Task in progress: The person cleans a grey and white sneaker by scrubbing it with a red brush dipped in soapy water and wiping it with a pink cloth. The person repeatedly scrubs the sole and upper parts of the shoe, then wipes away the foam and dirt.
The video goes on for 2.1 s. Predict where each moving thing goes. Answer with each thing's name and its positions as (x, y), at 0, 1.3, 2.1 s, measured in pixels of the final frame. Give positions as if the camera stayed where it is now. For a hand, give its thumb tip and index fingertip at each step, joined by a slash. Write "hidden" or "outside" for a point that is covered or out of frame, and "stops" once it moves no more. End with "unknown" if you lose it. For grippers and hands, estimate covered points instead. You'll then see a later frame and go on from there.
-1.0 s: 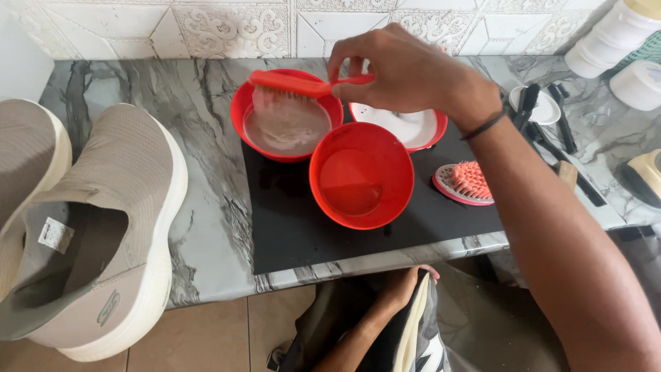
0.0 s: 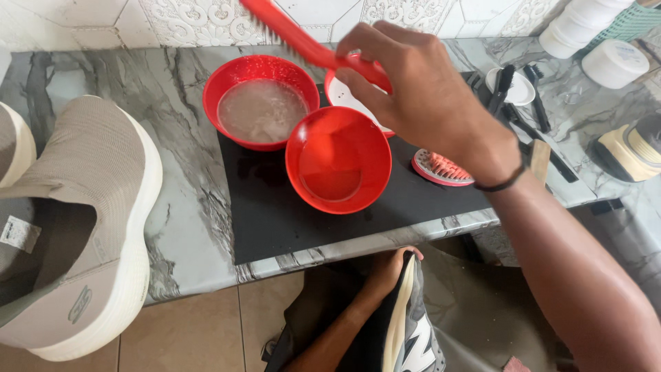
red scrub brush: (315, 51) (429, 153) (536, 312)
grey and white sneaker: (415, 329) (410, 349) outside
left hand: (409, 264)/(420, 265) (409, 258)/(420, 272) (481, 298)/(497, 314)
right hand: (343, 86)/(344, 76) (468, 183)/(446, 147) (544, 288)/(549, 312)

